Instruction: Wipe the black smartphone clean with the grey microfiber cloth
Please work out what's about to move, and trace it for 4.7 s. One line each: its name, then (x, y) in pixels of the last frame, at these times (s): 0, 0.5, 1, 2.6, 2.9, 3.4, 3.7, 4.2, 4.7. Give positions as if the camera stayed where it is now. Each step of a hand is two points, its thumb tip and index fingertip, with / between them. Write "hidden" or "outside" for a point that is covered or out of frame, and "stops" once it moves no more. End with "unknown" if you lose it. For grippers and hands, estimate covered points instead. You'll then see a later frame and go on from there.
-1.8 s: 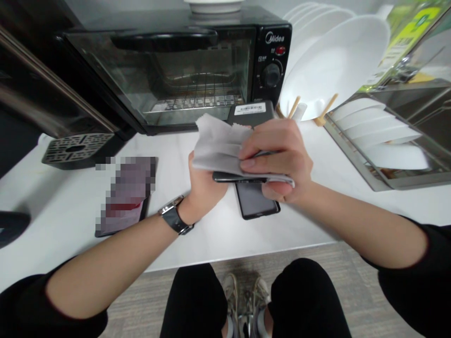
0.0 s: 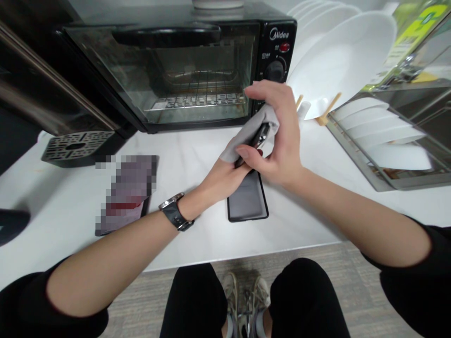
black smartphone: (254, 143) (255, 139) (252, 149) (241, 157) (254, 142) (253, 146) (249, 149) (254, 140) (246, 160)
grey microfiber cloth: (249, 131) (248, 128) (256, 130) (246, 150) (247, 126) (249, 127) (249, 145) (250, 118) (261, 151)
black-rimmed phone case: (247, 193) (241, 192) (237, 191) stops
right hand: (240, 149)/(239, 104) (242, 141)/(241, 103) (249, 135)/(250, 124) (243, 152)/(234, 136) (241, 138)/(248, 108) (253, 130)/(249, 111) (246, 147)/(235, 125) (234, 160)/(240, 103) (240, 160)/(247, 138)

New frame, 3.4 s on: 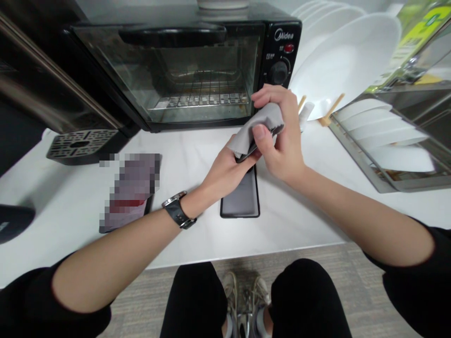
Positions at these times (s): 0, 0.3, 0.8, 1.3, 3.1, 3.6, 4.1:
black smartphone: (256, 146) (253, 148) (258, 140) (249, 160) hidden (190, 110) hidden
grey microfiber cloth: (254, 127) (254, 145) (255, 118) (265, 151) (229, 95) (201, 117) (213, 102)
left hand: (262, 150)/(257, 141) (267, 151)/(259, 139) (267, 153)/(269, 145) (266, 160)/(264, 149) unknown
right hand: (258, 130)/(254, 110) (251, 146)/(241, 124) (238, 159)/(245, 103) (245, 160)/(252, 137) (242, 149)/(217, 103) (229, 170)/(207, 150) (228, 170)/(201, 136)

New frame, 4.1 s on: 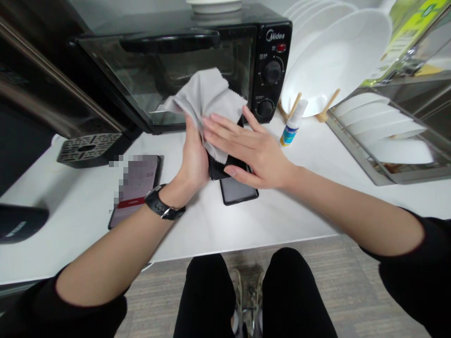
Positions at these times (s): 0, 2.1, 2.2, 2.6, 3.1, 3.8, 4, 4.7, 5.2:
black smartphone: hidden (230, 140) (233, 146) (204, 128) (232, 152) (234, 152) (224, 137) (231, 148) (227, 138)
grey microfiber cloth: (208, 103) (234, 92) (237, 92) (216, 132) (222, 125) (225, 119) (215, 133) (220, 120) (228, 91)
right hand: (225, 167)/(198, 136) (237, 135)/(221, 116) (237, 135)/(221, 113) (235, 159)/(218, 161) (229, 156)/(208, 138) (229, 150)/(212, 130) (230, 176)/(210, 168) (229, 165)/(209, 150) (239, 133)/(222, 121)

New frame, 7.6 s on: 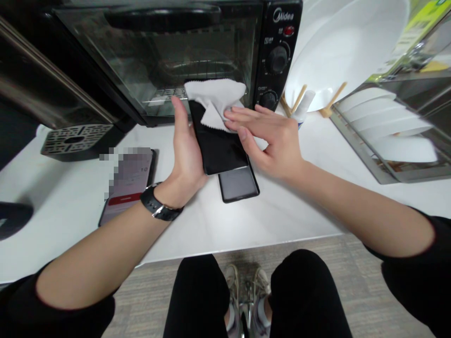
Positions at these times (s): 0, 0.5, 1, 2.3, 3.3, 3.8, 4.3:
black smartphone: (217, 130) (221, 129) (235, 146) (228, 135) (238, 153) (196, 108) (227, 139)
grey microfiber cloth: (215, 100) (211, 114) (218, 89) (224, 89) (222, 98) (201, 119) (218, 103)
left hand: (181, 96)/(225, 91) (176, 94)/(214, 90) (198, 98)/(226, 94) (198, 97)/(232, 98) (211, 109)/(239, 109) (150, 81)/(203, 79) (192, 92)/(229, 92)
right hand: (239, 133)/(222, 131) (228, 167)/(206, 161) (231, 140)/(212, 114) (236, 135)/(218, 126) (230, 142)/(215, 115) (226, 174)/(198, 167) (225, 164)/(202, 127)

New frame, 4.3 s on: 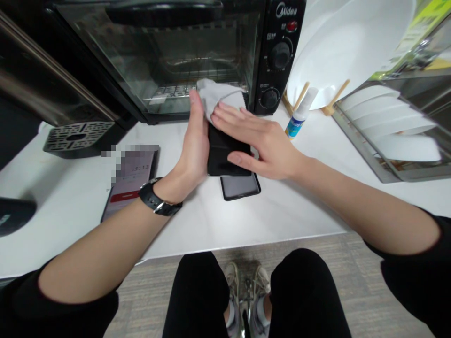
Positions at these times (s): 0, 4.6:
grey microfiber cloth: (220, 100) (231, 132)
right hand: (227, 161)/(204, 124) (223, 149)/(234, 152)

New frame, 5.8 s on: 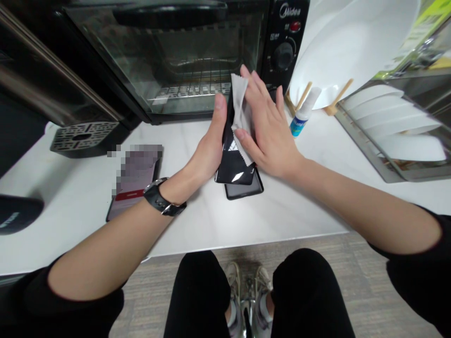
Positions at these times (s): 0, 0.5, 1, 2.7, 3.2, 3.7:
black smartphone: (236, 139) (237, 137) (238, 139) (245, 143) (256, 124) (255, 126)
grey microfiber cloth: (241, 109) (245, 115) (251, 100) hidden hidden hidden
left hand: (220, 94)/(243, 99) (220, 95)/(249, 91) (230, 93)/(248, 101) unknown
right hand: (234, 132)/(231, 99) (234, 132)/(231, 91) (242, 122)/(233, 96) (251, 109)/(251, 107) (278, 107)/(267, 78) unknown

